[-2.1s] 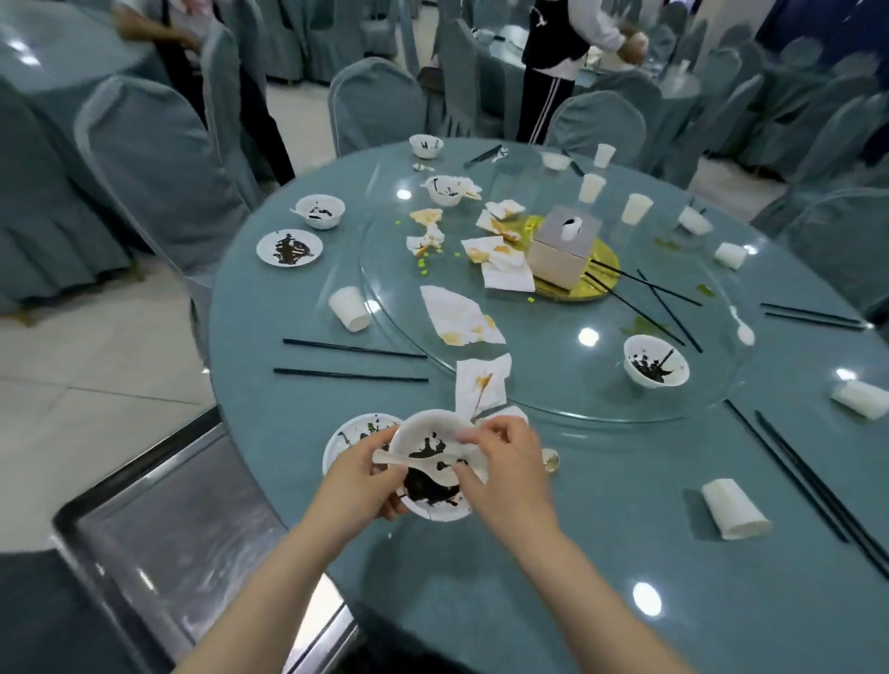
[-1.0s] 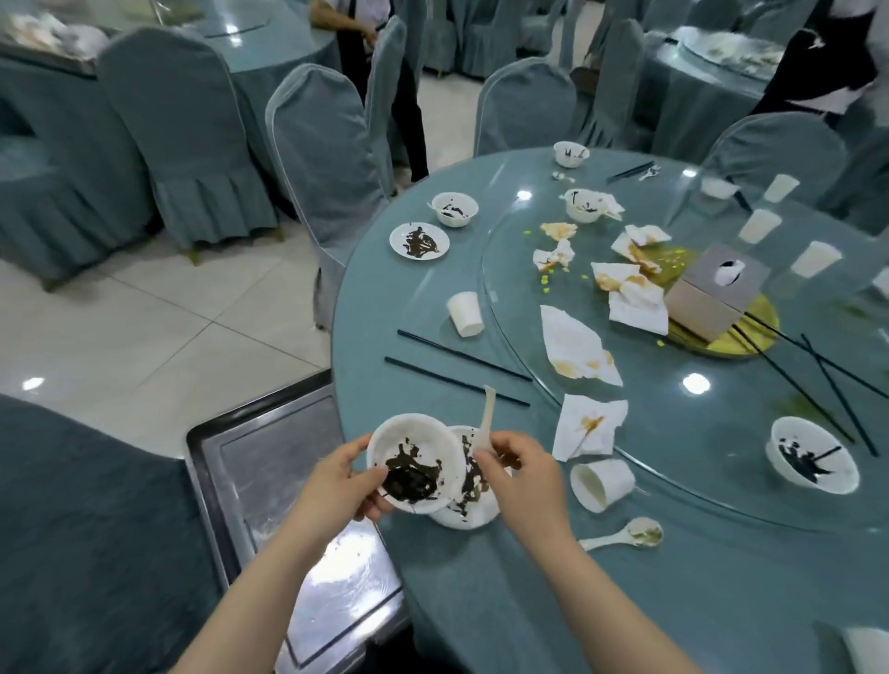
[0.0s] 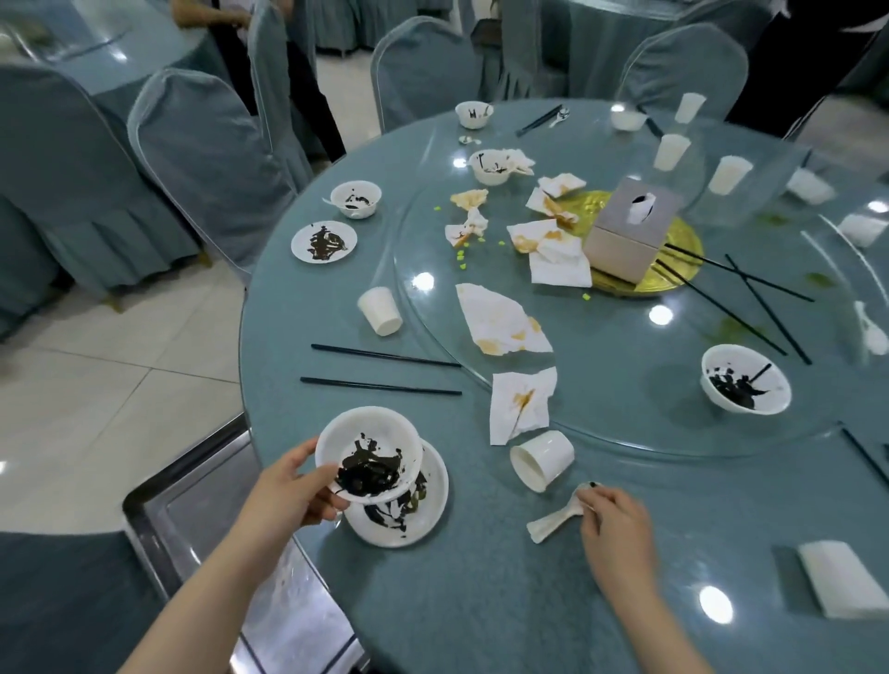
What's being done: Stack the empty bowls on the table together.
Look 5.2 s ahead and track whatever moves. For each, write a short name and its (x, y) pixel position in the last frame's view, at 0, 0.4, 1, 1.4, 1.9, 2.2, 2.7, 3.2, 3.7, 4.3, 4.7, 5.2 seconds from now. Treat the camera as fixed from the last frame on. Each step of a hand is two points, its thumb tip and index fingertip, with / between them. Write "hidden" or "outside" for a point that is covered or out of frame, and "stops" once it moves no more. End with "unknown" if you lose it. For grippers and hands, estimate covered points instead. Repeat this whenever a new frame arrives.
white bowl with dark sauce: (368, 454) (353, 446) (294, 475) (184, 555) outside outside outside outside outside outside (55, 26) (215, 24)
small white plate with sauce: (400, 497) (400, 497) (400, 497) (393, 491) (186, 579) outside outside outside outside (33, 198) (164, 215) (317, 236)
left hand: (334, 465)/(335, 438) (315, 462)/(317, 433) (258, 504)/(253, 469) (143, 601)/(137, 558) outside outside outside outside outside outside (42, 27)/(50, 21) (201, 24)/(207, 17)
right hand: (589, 525)/(581, 508) (555, 477)/(543, 461) (484, 459)/(472, 427) (424, 478)/(436, 460) (262, 551)/(259, 558) outside outside outside outside (45, 224)/(41, 229) (153, 232)/(154, 237) (307, 243)/(309, 246)

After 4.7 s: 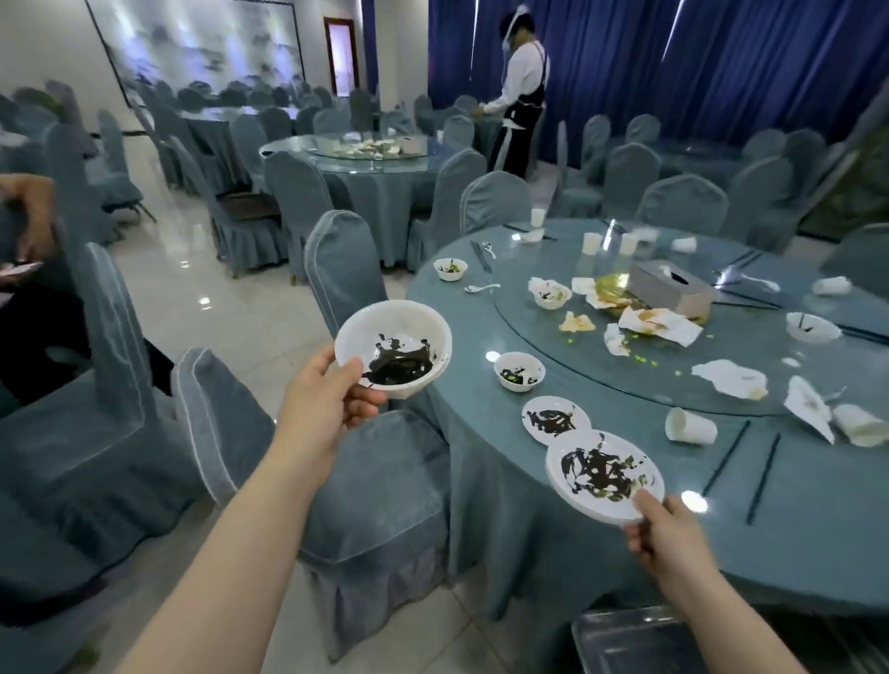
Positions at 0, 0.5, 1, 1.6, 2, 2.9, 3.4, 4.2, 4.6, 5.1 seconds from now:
white bowl with dark sauce: (393, 347) (408, 273) (434, 270) (421, 269) (424, 276) (458, 292) (474, 298) (459, 304) (437, 293) hidden
small white plate with sauce: (604, 475) (566, 410) (558, 409) (555, 404) (555, 404) (555, 404) (555, 404) (555, 404) (555, 404) hidden
white bowl with dark sauce and a green bit: (520, 371) (520, 371) (520, 371) (520, 371) (520, 371) (520, 371) (520, 371) (489, 288) (440, 293) (324, 280)
white ceramic spoon: (525, 375) (525, 375) (525, 375) (526, 369) (534, 356) (588, 355) (594, 337) (594, 337) (594, 337) hidden
left hand: (355, 360)/(365, 346) (384, 280)/(390, 270) (411, 271)/(418, 265) (400, 269)/(405, 265) (405, 279)/(411, 270) (439, 292)/(444, 289) (457, 296)/(459, 295) (444, 304)/(449, 292) (420, 293)/(431, 272) (308, 283)/(303, 275)
right hand: (638, 495)/(630, 503) (589, 423)/(585, 426) (580, 412)/(592, 411) (522, 392)/(516, 375) (535, 354)/(535, 354) (593, 370)/(599, 374) (572, 358)/(575, 358) (508, 294)/(501, 289) (457, 290)/(452, 298) (337, 267)/(338, 273)

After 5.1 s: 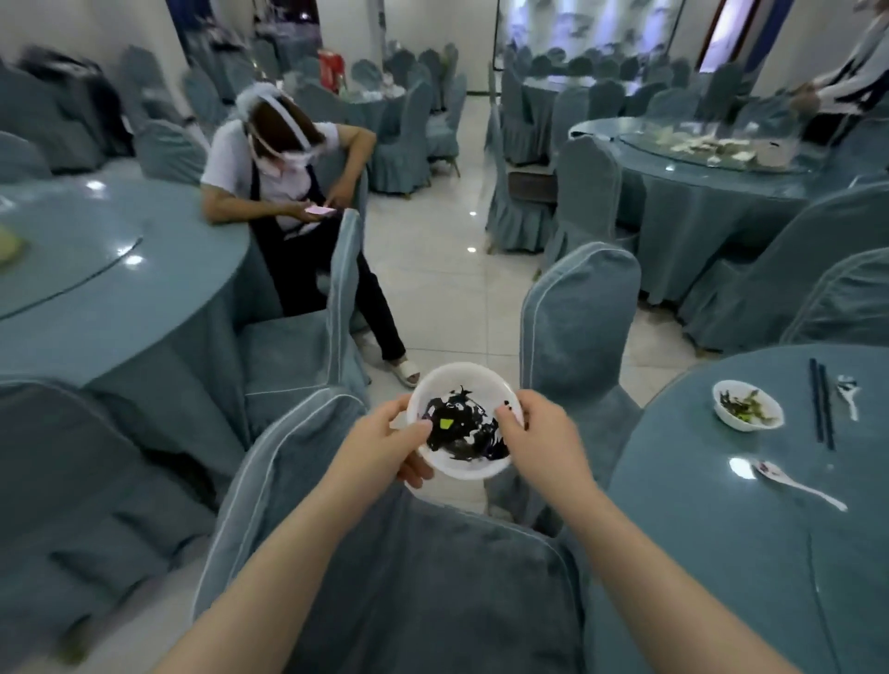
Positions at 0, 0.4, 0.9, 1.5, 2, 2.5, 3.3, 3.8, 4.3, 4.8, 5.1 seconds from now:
white bowl with dark sauce and a green bit: (464, 420) (215, 389) (24, 337) (241, 226) (428, 166) (548, 153) (664, 190) (644, 168) (676, 153) hidden hidden
white bowl with green scraps: (747, 406) (747, 406) (747, 406) (747, 406) (747, 406) (747, 406) (738, 377) (698, 194) (702, 171) (795, 175) (859, 184)
left hand: (428, 424)/(433, 401) (158, 417)/(171, 379) outside (213, 233)/(222, 226) (416, 170)/(423, 165) (540, 160)/(550, 154) (649, 191)/(661, 192) (636, 172)/(647, 173) (684, 153)/(692, 147) (784, 149)/(791, 147) (844, 164)/(859, 154)
right hand: (498, 404)/(494, 415) (299, 369)/(282, 376) (281, 395)/(270, 389) (364, 316)/(359, 311) (487, 295)/(483, 290) (599, 325)/(598, 323) (714, 368)/(701, 360) (679, 191)/(664, 189) (703, 160)/(693, 166) (795, 166)/(795, 168) (868, 179)/(849, 185)

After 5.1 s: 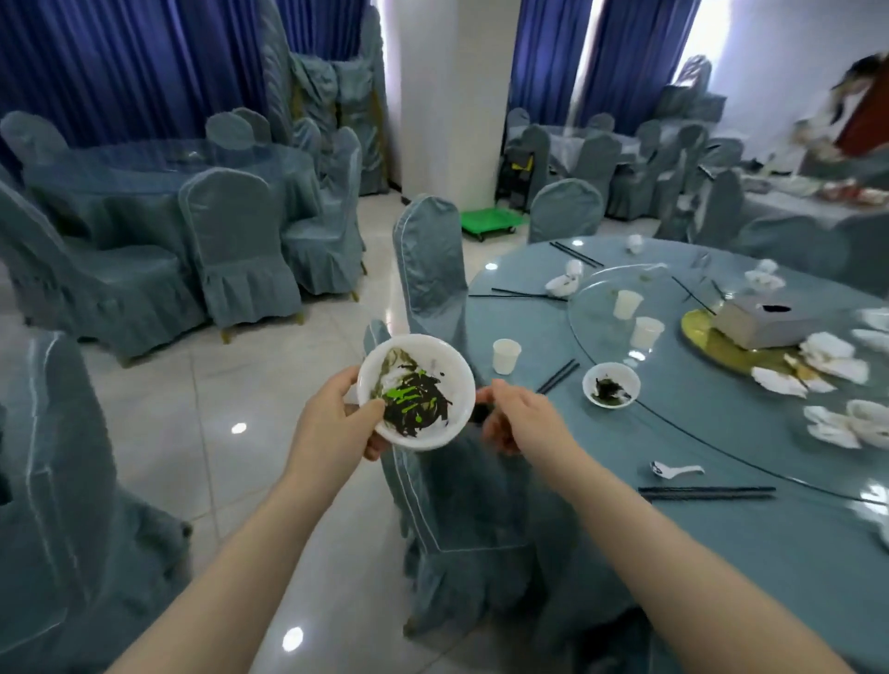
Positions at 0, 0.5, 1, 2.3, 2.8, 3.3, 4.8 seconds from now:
white bowl with green scraps: (415, 391) (485, 316) (480, 292) (238, 285) (201, 292) hidden hidden
white bowl with green and black sauce: (611, 385) (611, 385) (608, 388) (311, 255) (210, 272) (291, 244) (497, 206)
left hand: (378, 400)/(382, 372) (462, 315)/(458, 300) (465, 291)/(461, 282) (209, 292)/(210, 276) (175, 277)/(172, 264) (256, 221)/(272, 224) (487, 201)/(492, 200)
right hand: (494, 380)/(472, 407) (616, 404)/(612, 409) (619, 388)/(636, 397) (332, 248)/(332, 243) (228, 254)/(230, 253) (301, 246)/(300, 243) (547, 278)/(542, 284)

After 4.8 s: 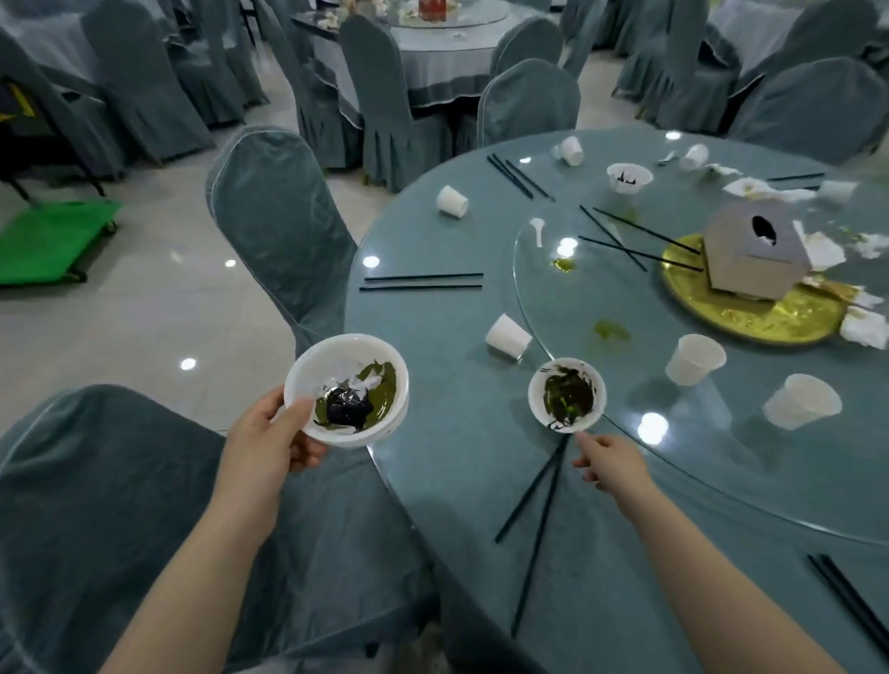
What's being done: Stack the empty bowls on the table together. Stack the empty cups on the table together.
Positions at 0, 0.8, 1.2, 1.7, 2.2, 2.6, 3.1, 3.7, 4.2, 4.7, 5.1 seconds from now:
white bowl with green and black sauce: (347, 389) (365, 385) (330, 474) hidden hidden hidden hidden hidden hidden hidden hidden
white bowl with dark green sauce: (567, 395) (482, 375) (366, 447) (368, 512) (443, 473) (585, 458) (671, 442) (593, 339) (587, 291) (577, 316) (556, 321)
small white cup: outside outside outside outside outside outside outside (877, 497) (855, 390) (805, 392) (795, 393)
small white cup: (802, 402) (802, 402) (802, 402) (802, 402) (802, 402) (802, 402) (802, 402) (802, 402) (802, 402) (802, 402) (777, 400)
left hand: (304, 399)/(319, 385) (323, 381)/(335, 363) (308, 437)/(324, 417) (287, 464)/(327, 475) (390, 475)/(406, 435) (544, 456)/(556, 432) (634, 439)/(651, 440) (557, 341)/(571, 339) (560, 295)/(574, 287) (553, 321)/(565, 314) (532, 325)/(543, 317)
right hand: (579, 430)/(576, 447) (505, 406)/(499, 431) (393, 471)/(387, 507) (394, 541)/(394, 529) (548, 557)/(539, 556) outside outside (847, 501)/outside (825, 388)/outside (782, 389)/(841, 367) (761, 400)/(820, 371)

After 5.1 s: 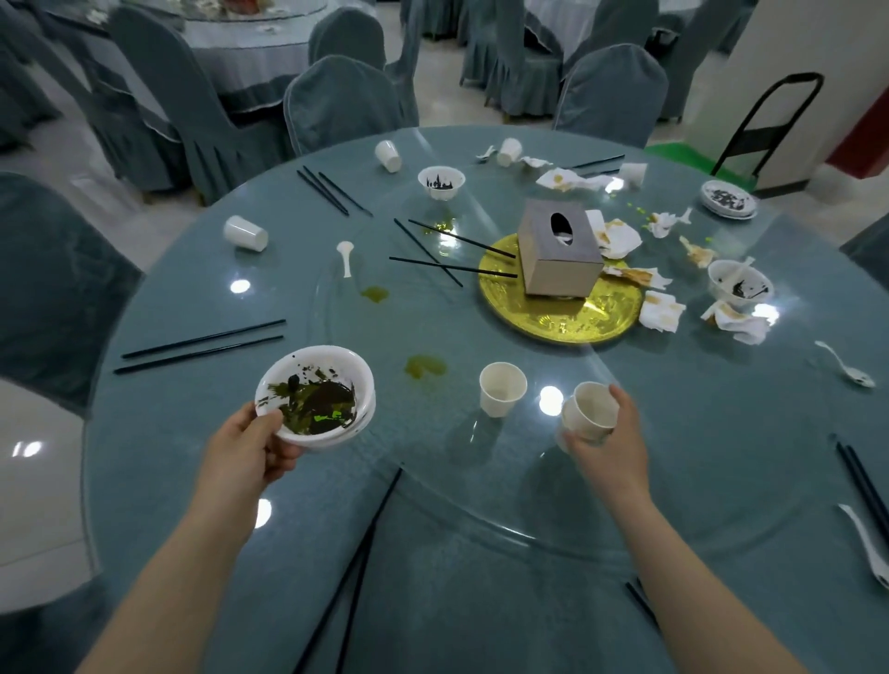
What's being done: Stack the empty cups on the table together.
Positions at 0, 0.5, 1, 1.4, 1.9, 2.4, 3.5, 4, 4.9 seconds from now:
white bowl with dark green sauce: (315, 396) (261, 415) (195, 450) (120, 466) (5, 469) (31, 442) (93, 438) (77, 424) (54, 434)
small white cup: (593, 410) (509, 352) (486, 370) (335, 431) (202, 444) (116, 457) (168, 445) (214, 414) (178, 406)
small white cup: (575, 425) (499, 371) (475, 383) (325, 454) (199, 471) (144, 465) (189, 446) (205, 434) (178, 424)
small white cup: (501, 388) (501, 388) (468, 393) (318, 473) (199, 488) (166, 472) (205, 447) (198, 445) (183, 439)
small white cup: (300, 402) (300, 402) (300, 402) (300, 402) (300, 402) (300, 402) (300, 402) (300, 402) (203, 389)
left hand: (274, 416)/(288, 401) (218, 439)/(230, 426) (151, 484)/(166, 472) (76, 504)/(85, 497) outside outside (49, 463)/(68, 451) (30, 452)/(51, 440) (8, 464)/(28, 448)
right hand: (560, 429)/(607, 385) (489, 375)/(523, 325) (465, 395)/(497, 340) (314, 470)/(340, 397) (185, 485)/(219, 407) (150, 495)/(147, 419) (185, 472)/(187, 426) (198, 447)/(216, 401) (207, 419)/(208, 413)

